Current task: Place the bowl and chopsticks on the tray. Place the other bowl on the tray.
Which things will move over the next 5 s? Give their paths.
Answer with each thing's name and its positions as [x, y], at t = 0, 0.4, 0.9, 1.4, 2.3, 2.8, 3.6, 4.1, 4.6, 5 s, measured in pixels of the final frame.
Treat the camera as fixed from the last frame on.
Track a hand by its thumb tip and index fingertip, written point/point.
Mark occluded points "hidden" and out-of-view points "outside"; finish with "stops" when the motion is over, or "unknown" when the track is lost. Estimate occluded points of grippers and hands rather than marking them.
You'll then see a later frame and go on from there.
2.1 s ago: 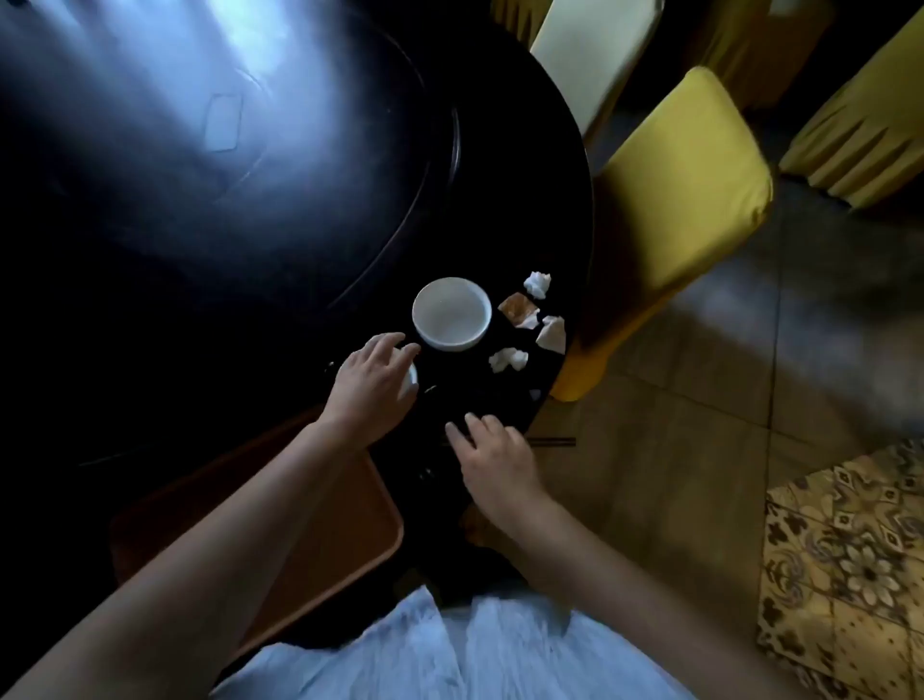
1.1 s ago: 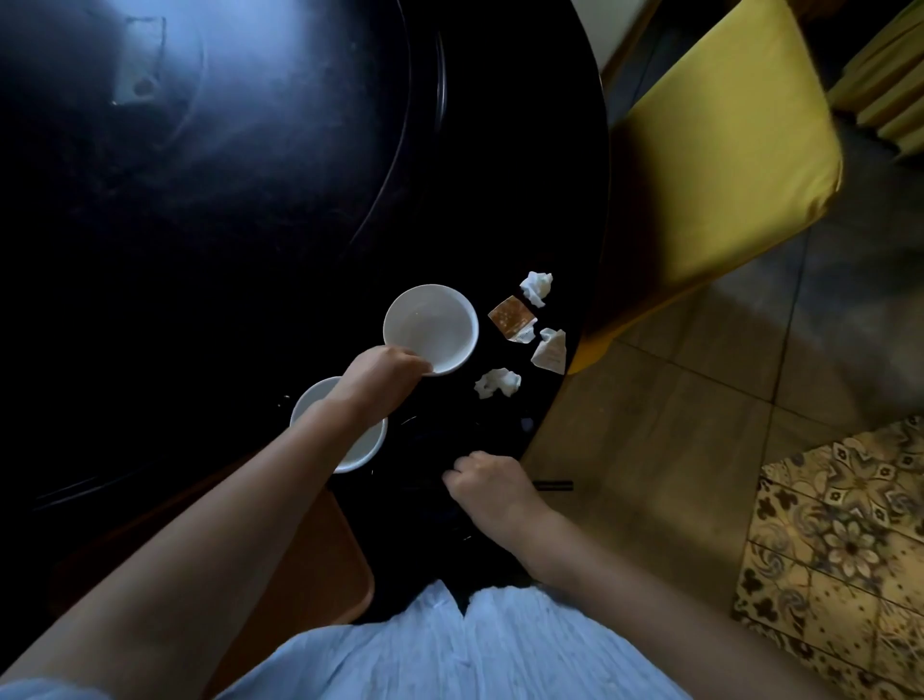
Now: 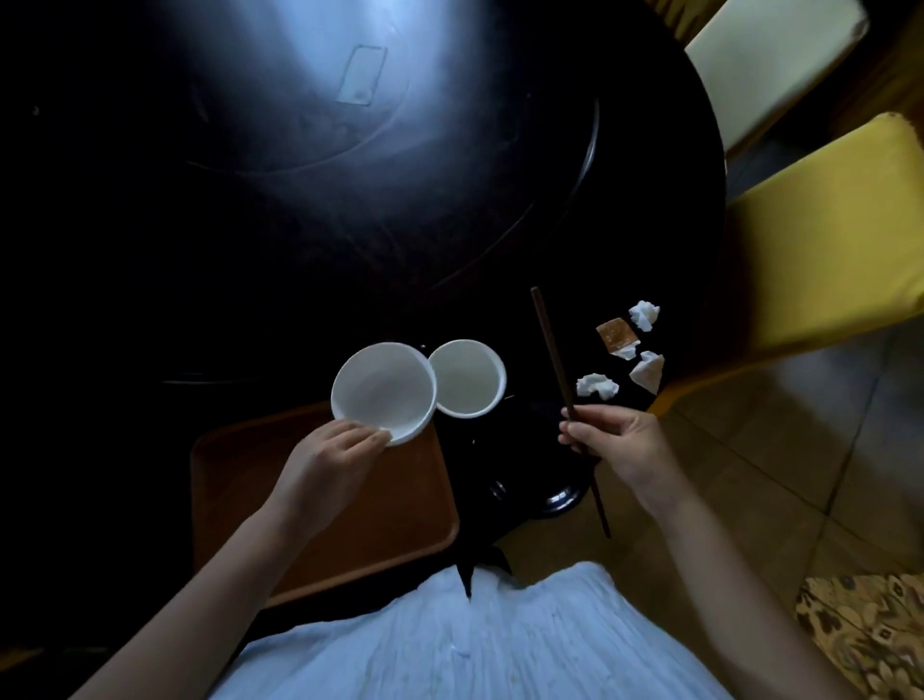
white bowl: [384, 393] [317, 460] [306, 470] [299, 477] [240, 498] [238, 483] [240, 466] stops
dark wooden chopsticks: [570, 410] [478, 423] [392, 434] [326, 417] [308, 417] [301, 414] [317, 411] [317, 411] hidden hidden
left hand: [386, 440]/[384, 438] [298, 521]/[311, 501] [279, 499]/[280, 487] [260, 496]/[267, 486] [199, 519]/[208, 511] [195, 508]/[205, 495] [186, 519]/[213, 528] [447, 476]/[452, 422] [461, 431]/[462, 425] [456, 436]/[457, 432]
right hand: [564, 427]/[562, 409] [478, 442]/[473, 426] [400, 450]/[393, 431] [337, 420]/[335, 404] [354, 449]/[339, 441] [350, 431]/[336, 427] [395, 486]/[389, 463] [558, 484]/[560, 454] [573, 492]/[573, 471] [572, 483]/[580, 475]

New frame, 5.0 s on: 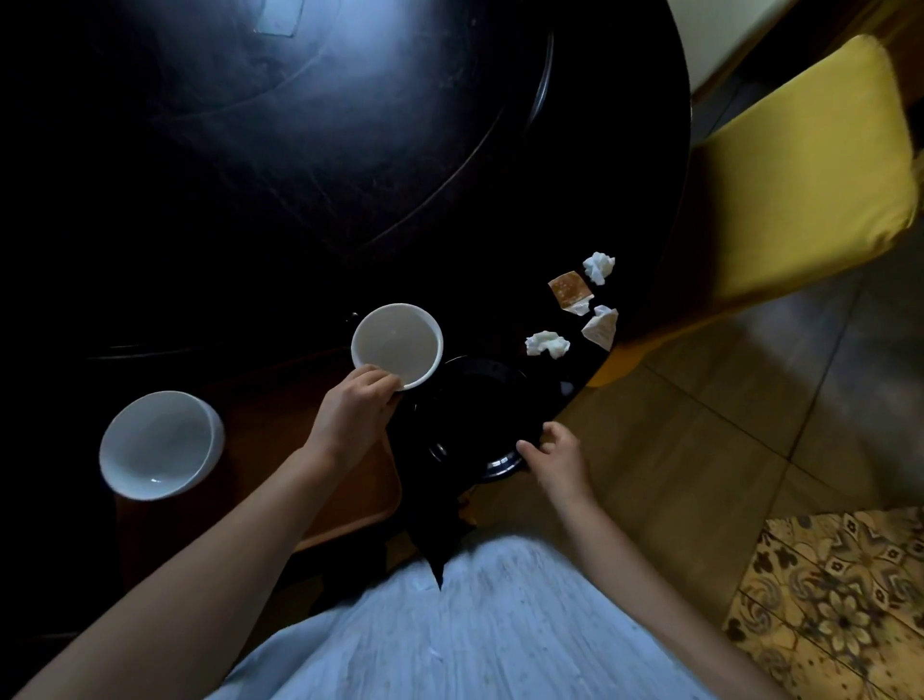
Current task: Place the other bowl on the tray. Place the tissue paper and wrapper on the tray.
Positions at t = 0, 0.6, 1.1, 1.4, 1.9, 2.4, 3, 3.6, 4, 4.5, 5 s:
black cup with white interior: [397, 346] [303, 375] [269, 410] [282, 418] [295, 427] [288, 422] [287, 409] stops
black saucer: [476, 421] [378, 427] [336, 447] [329, 444] [315, 437] [309, 430] [301, 419] [299, 445] stops
white paper wrapper: [601, 328] [601, 328] [601, 328] [601, 328] [601, 328] [601, 328] [601, 328] [601, 328] [601, 328] [597, 328] [628, 293]
left hand: [395, 402]/[395, 399] [309, 437]/[307, 432] [274, 470]/[275, 467] [285, 483]/[284, 476] [291, 485]/[291, 487] [289, 470]/[294, 475] [296, 476]/[296, 451] [405, 442]/[397, 450] [518, 367]/[523, 323] [529, 382]/[546, 356] [545, 327]/[548, 319]
right hand: [520, 444]/[527, 436] [434, 427]/[433, 425] [383, 465]/[395, 426] [387, 497]/[376, 470] [358, 478]/[357, 449] [363, 464]/[369, 438] [364, 462]/[363, 432] [494, 461]/[496, 460] [625, 348]/[623, 316] [612, 345]/[604, 329] [637, 292]/[635, 284]

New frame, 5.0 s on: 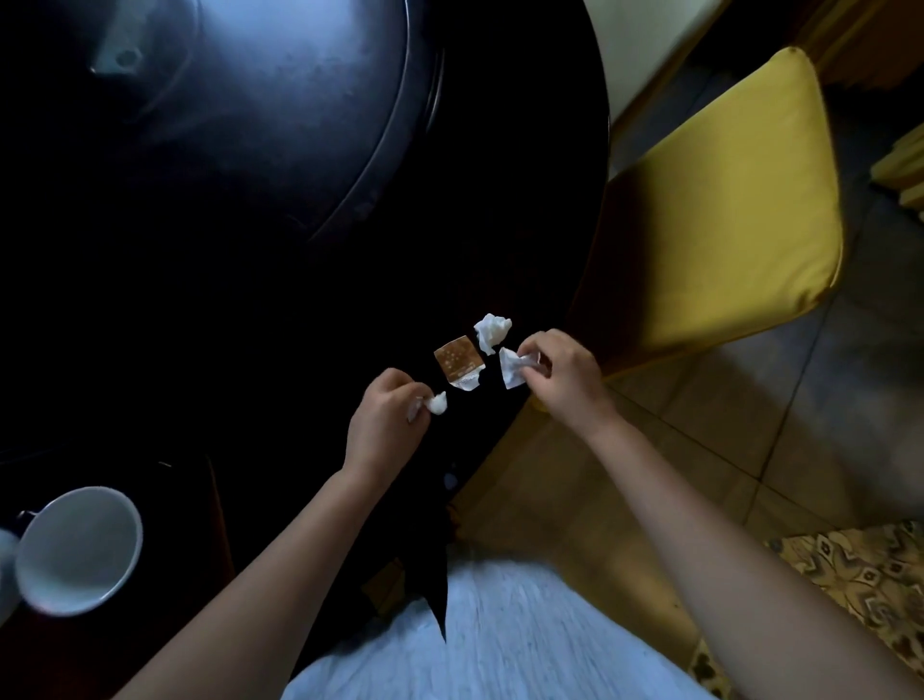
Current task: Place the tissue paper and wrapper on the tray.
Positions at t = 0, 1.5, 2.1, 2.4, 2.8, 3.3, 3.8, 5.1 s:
elongated crumpled white tissue: [429, 404] [168, 618] [30, 680] [38, 669] [3, 699] stops
balled-up white tissue: [492, 332] [233, 556] [86, 662] [95, 664] [87, 661] [113, 646] [117, 666] [435, 545]
brown square wrapper: [459, 359] [161, 583] [22, 648] [24, 643] outside stops
white paper wrapper: [515, 367] [237, 583] [100, 671] [106, 673] [112, 679] [129, 650] [150, 639] [150, 639]
left hand: [422, 410]/[427, 399] [150, 640]/[161, 615] outside/[7, 678] outside/[11, 666] outside outside/[122, 691] outside/[126, 687] [325, 580]/[320, 520]
right hand: [526, 365]/[524, 357] [248, 580]/[248, 592] [95, 688]/[97, 695] [97, 695]/[105, 690] outside/[106, 667] [128, 674]/[124, 647] [126, 663]/[136, 665] [441, 545]/[432, 538]

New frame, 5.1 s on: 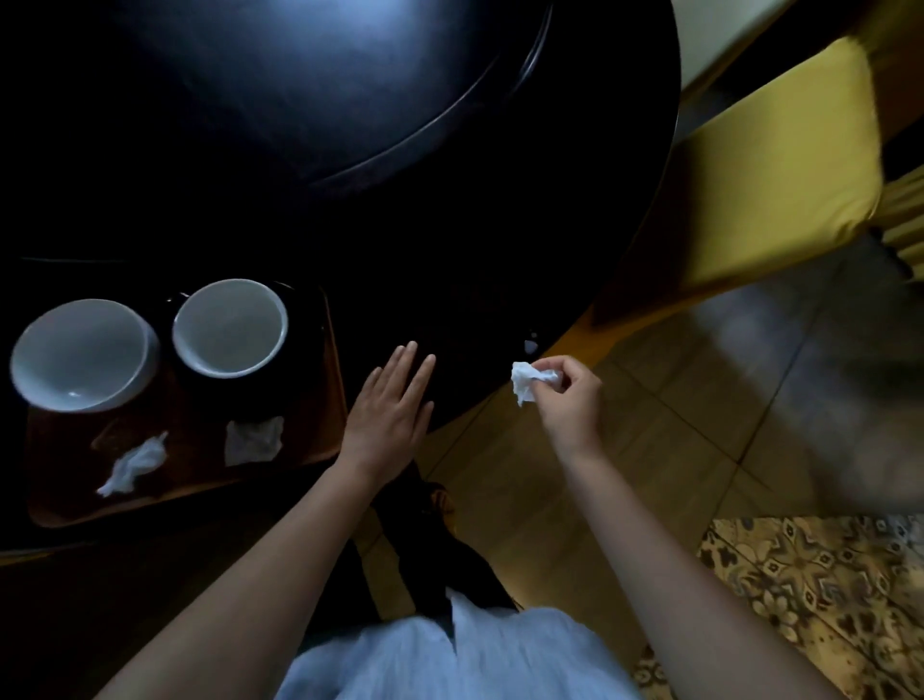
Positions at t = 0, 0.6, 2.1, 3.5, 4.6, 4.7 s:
balled-up white tissue: [530, 380] [548, 299] [514, 410] [316, 391] stops
left hand: [428, 401]/[422, 356] [423, 398]/[417, 355] [425, 397]/[417, 355] [406, 479]/[399, 433] [389, 506]/[375, 452] [390, 507]/[376, 454]
right hand: [533, 382]/[530, 370] [550, 307]/[548, 317] [520, 413]/[510, 410] [356, 401]/[312, 385] [345, 437]/[322, 395] [341, 430]/[325, 395]

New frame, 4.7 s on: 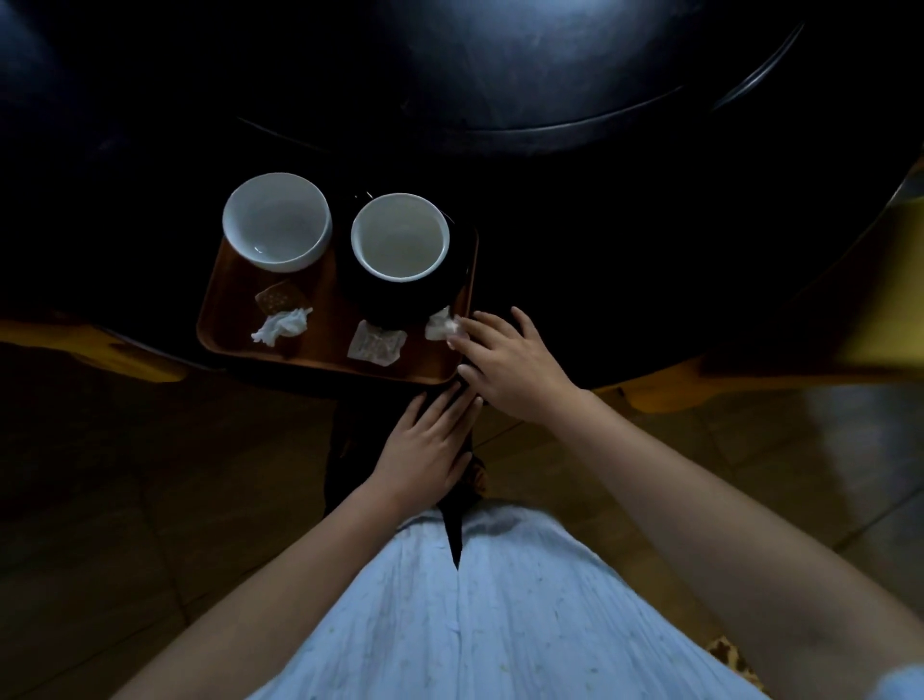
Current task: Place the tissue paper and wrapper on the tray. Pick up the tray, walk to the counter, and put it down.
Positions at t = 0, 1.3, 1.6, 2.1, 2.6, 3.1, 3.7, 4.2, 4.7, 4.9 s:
white bowl: [277, 222] [277, 222] [282, 221] [279, 217] [297, 209] [395, 239] [566, 598] outside outside outside
dark wooden chopsticks: hidden hidden hidden [354, 204] [373, 197] [480, 263] [659, 660] outside outside outside
black cup with white interior: [400, 238] [400, 238] [402, 233] [401, 226] [423, 230] [528, 335] outside outside outside hidden
black saucer: [404, 287] [404, 287] [390, 284] [390, 280] [407, 285] [485, 380] outside outside outside outside
brown serving tray: [341, 289] [340, 289] [341, 290] [340, 286] [355, 285] [418, 352] outside outside outside outside
elongated crumpled white tissue: [282, 326] [282, 326] [283, 324] [280, 321] [289, 317] [335, 358] [414, 651] outside outside outside
balled-up white tissue: [442, 325] [442, 325] [445, 322] [447, 320] [462, 329] [521, 464] outside outside outside outside
brown square wrapper: [280, 300] [280, 300] [279, 298] [278, 296] [288, 290] [347, 327] [449, 629] outside outside outside
white paper wrapper: [377, 343] [377, 343] [381, 343] [379, 342] [390, 347] [432, 440] outside outside outside outside
left hand: [471, 451]/[471, 399] [217, 260]/[222, 251] [224, 265]/[228, 250] [219, 267]/[240, 248] [232, 260]/[254, 233] [304, 262]/[345, 240] [455, 503]/[499, 532] outside outside outside
right hand: [457, 363]/[451, 328] [474, 296]/[482, 277] [469, 296]/[478, 283] [462, 298]/[469, 280] [480, 310]/[483, 282] [552, 443]/[562, 409] outside outside outside outside

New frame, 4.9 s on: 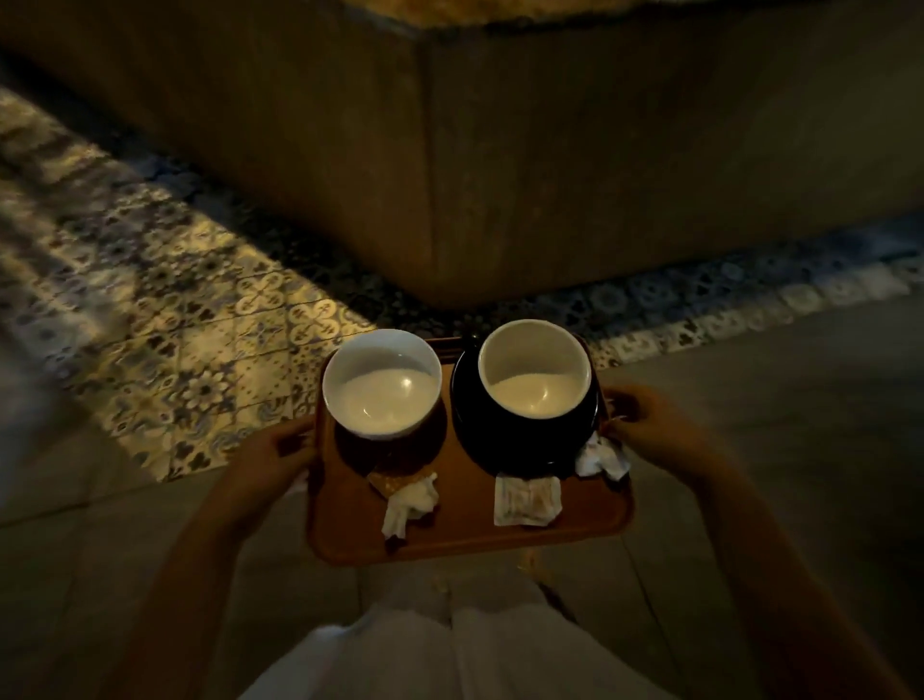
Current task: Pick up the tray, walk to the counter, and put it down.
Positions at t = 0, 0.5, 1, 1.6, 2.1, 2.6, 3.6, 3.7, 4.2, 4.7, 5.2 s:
white bowl: [383, 384] [636, 355] [805, 303] [902, 185] outside outside outside outside outside outside outside
dark wooden chopsticks: [450, 348] [701, 338] [869, 296] outside outside outside outside outside outside outside outside
black cup with white interior: [534, 372] [780, 373] outside outside outside outside outside outside outside outside outside
black saucer: [525, 426] [754, 423] [908, 381] outside outside outside outside outside outside outside outside
brown serving tray: [462, 445] [699, 429] [861, 376] outside outside outside outside outside outside outside outside
elongated crumpled white tissue: [409, 505] [615, 473] [763, 412] [856, 288] outside [906, 178] [880, 17] [872, 9] outside outside outside
balled-up white tissue: [602, 458] [826, 476] outside outside outside outside outside outside outside outside outside
brown square wrapper: [396, 478] [616, 445] [767, 386] [863, 262] outside [906, 157] outside outside outside outside outside
white paper wrapper: [527, 499] [729, 498] [871, 447] outside outside outside [918, 23] [909, 16] outside outside outside
left hand: [322, 442]/[328, 405] [569, 392]/[573, 369] [749, 335]/[765, 317] [858, 212]/[875, 196] outside [918, 111]/outside outside outside outside outside outside
right hand: [603, 426]/[577, 406] [843, 441]/[821, 417] outside outside outside outside outside outside outside outside outside

